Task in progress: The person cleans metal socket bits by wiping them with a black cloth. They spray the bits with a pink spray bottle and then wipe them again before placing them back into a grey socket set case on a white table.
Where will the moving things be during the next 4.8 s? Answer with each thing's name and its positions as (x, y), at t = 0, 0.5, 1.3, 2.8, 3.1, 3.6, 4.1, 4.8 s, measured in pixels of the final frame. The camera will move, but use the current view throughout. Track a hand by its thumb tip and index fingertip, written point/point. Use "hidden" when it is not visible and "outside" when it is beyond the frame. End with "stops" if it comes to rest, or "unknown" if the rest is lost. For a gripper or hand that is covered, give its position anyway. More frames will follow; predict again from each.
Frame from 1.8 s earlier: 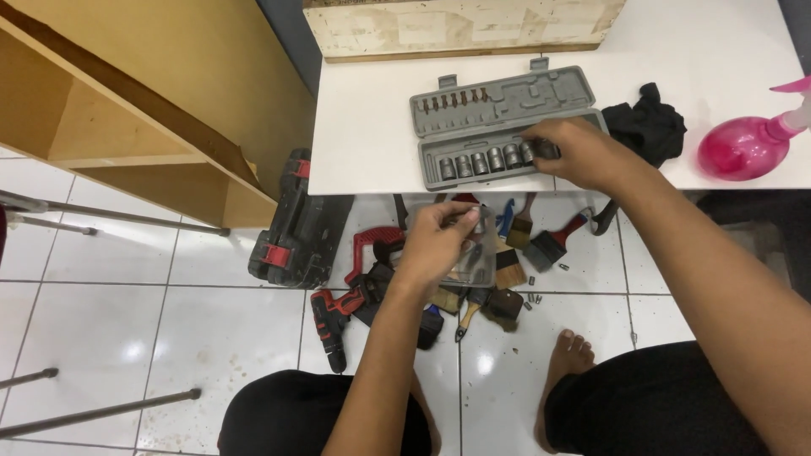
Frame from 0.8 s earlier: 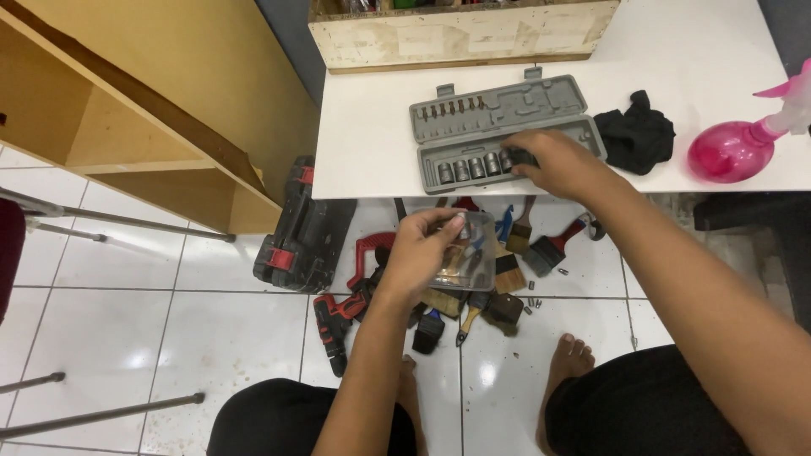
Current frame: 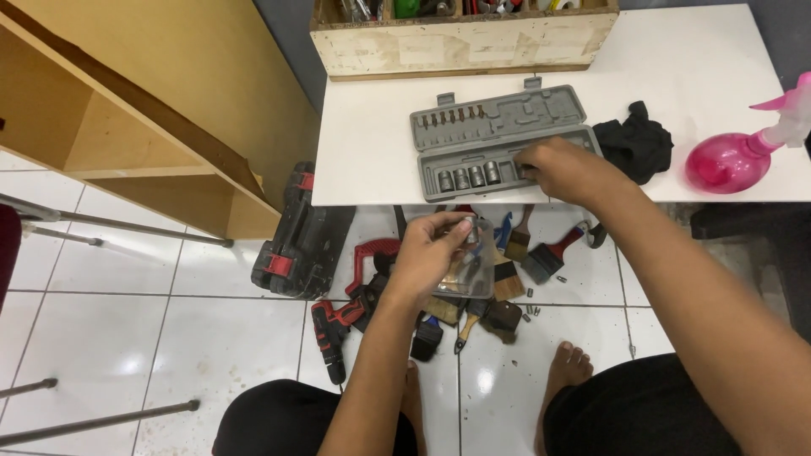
large metal socket: (492, 172) (493, 173) (510, 173) hidden hidden hidden (513, 174) (513, 174)
left hand: (470, 224)/(474, 216) (475, 221)/(476, 215) (473, 218)/(474, 213) (461, 212)/(431, 195) (458, 209)/(430, 193) (449, 211)/(429, 193) (438, 196)/(433, 194) (433, 194)/(430, 195)
right hand: (530, 174)/(518, 165) (496, 175)/(486, 160) (509, 179)/(500, 166) (498, 177)/(487, 162) (493, 181)/(487, 172) (496, 181)/(491, 174) (574, 167)/(567, 160) (584, 195)/(580, 188)

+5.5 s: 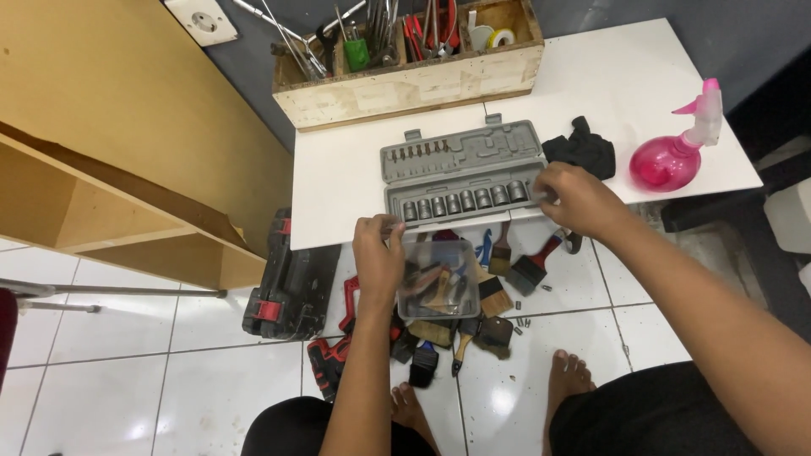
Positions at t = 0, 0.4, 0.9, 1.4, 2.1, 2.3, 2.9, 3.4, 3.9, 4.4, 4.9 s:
small metal socket bit: hidden hidden hidden hidden hidden (533, 313) (529, 318) (493, 277) (470, 266) (470, 260) (460, 267)
left hand: (401, 225)/(396, 223) (438, 235)/(425, 202) (433, 238)/(423, 202) (429, 237)/(419, 202) (517, 320)/(520, 318) (514, 353)/(520, 349) (508, 353)/(513, 350) (501, 279)/(496, 271) (476, 271)/(481, 263) (474, 262)/(479, 258) (461, 273)/(465, 265)
right hand: (545, 208)/(537, 195) (528, 220)/(511, 184) (529, 220)/(513, 191) (531, 224)/(515, 188) (528, 297)/(533, 300) (533, 311)/(541, 306) (533, 328)/(533, 321) (493, 272)/(496, 272) (521, 287)/(523, 289) (548, 302)/(551, 299) (539, 293)/(546, 299)

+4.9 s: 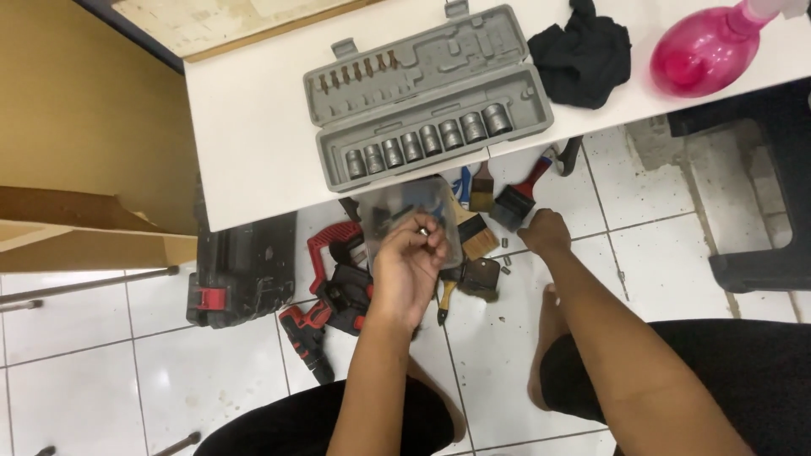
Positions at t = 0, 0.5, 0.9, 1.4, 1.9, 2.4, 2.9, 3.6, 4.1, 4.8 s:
pink spray bottle: (707, 49) (707, 49) (707, 49) (707, 49) (707, 49) (682, 94) (494, 292) (507, 278) (683, 48) (680, 53)
black cloth: (582, 58) (582, 58) (582, 58) (563, 63) (579, 63) stops
small metal socket bit: (424, 232) (390, 238) (400, 242) (413, 248) (401, 237) (372, 239) (359, 231) (354, 233) (371, 228) (392, 223)
small metal socket bit: hidden (470, 209) (407, 265) (417, 239) (415, 229) (382, 228) (370, 220) (365, 222) (378, 217) (394, 212)
left hand: (427, 238)/(431, 227) (367, 224)/(403, 187) (396, 244)/(412, 229) (415, 243)/(424, 187) (418, 230)/(424, 178) (317, 223)/(383, 167) (296, 218)/(360, 159) (319, 214)/(358, 159) (370, 205)/(385, 175) (391, 212)/(393, 171)
right hand: (524, 227)/(533, 233) (485, 229)/(460, 202) (425, 274)/(406, 264) (588, 49)/(589, 31) (716, 83)/outside (697, 34)/(654, 9) (443, 269)/(422, 272) (458, 262)/(425, 250) outside outside

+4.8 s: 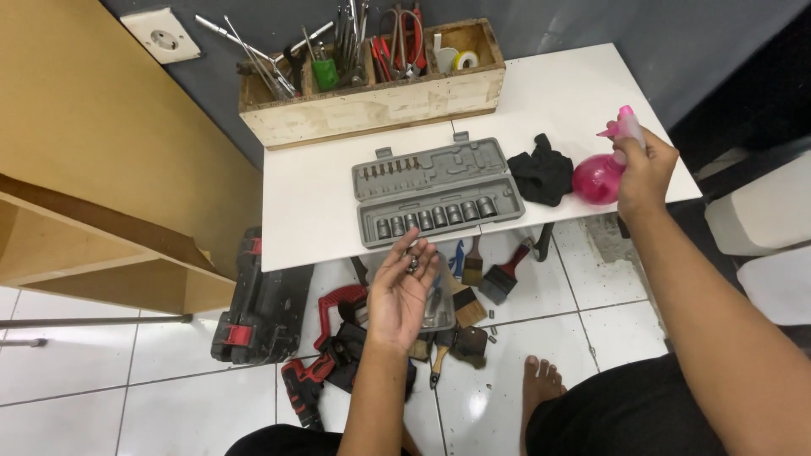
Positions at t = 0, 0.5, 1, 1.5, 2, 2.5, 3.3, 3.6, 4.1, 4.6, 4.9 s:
black cloth: (541, 174) (541, 174) (530, 168) (475, 203) (413, 270) (405, 280) (426, 266) (479, 235) (423, 341) (470, 261) (464, 272)
small metal socket bit: (412, 267) (411, 272) (421, 273) (422, 272) hidden hidden (416, 314) (409, 311) hidden hidden hidden
small metal socket bit: (414, 260) (415, 265) (420, 266) (426, 265) hidden hidden (411, 299) (405, 298) (412, 304) (436, 260) (431, 263)
left hand: (412, 259)/(415, 232) (412, 263)/(416, 233) (420, 272)/(431, 237) (422, 265)/(428, 227) (372, 270)/(406, 249) (383, 274)/(412, 253) (384, 270)/(406, 255) (366, 273)/(404, 232) (360, 273)/(415, 227) (401, 255)/(411, 265) (438, 269)/(430, 253)
right hand: (619, 139)/(602, 134) (669, 132)/(683, 117) (549, 194)/(539, 174) (486, 220)/(493, 206) (417, 321)/(399, 276) (412, 308)/(404, 261) (445, 268)/(415, 268) (466, 247)/(467, 216) (418, 326)/(406, 325) (437, 267)/(445, 260) (437, 267)/(443, 259)

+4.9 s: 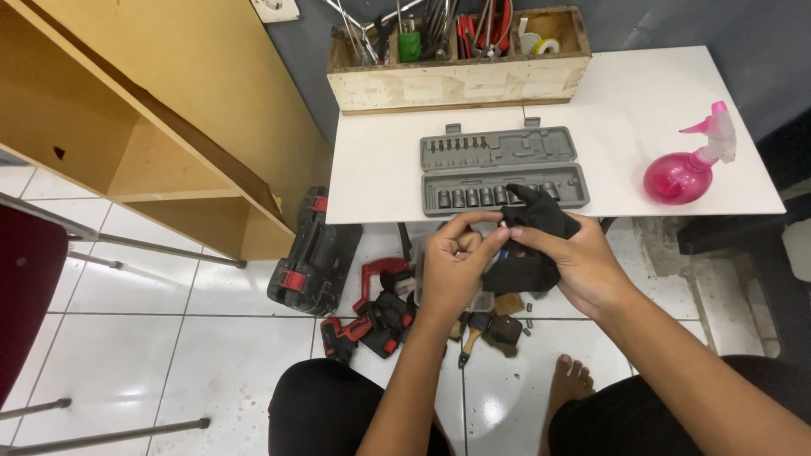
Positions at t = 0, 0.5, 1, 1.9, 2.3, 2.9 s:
black cloth: (532, 241) (524, 251) (524, 256) (528, 255) (534, 244) (539, 240)
small metal socket bit: (503, 227) (497, 240) (500, 241) (508, 238) (505, 246) (508, 248)
left hand: (509, 232)/(502, 218) (503, 244)/(494, 224) (507, 251)/(499, 231) (509, 250)/(506, 227) (511, 251)/(509, 227) (512, 252)/(517, 234)

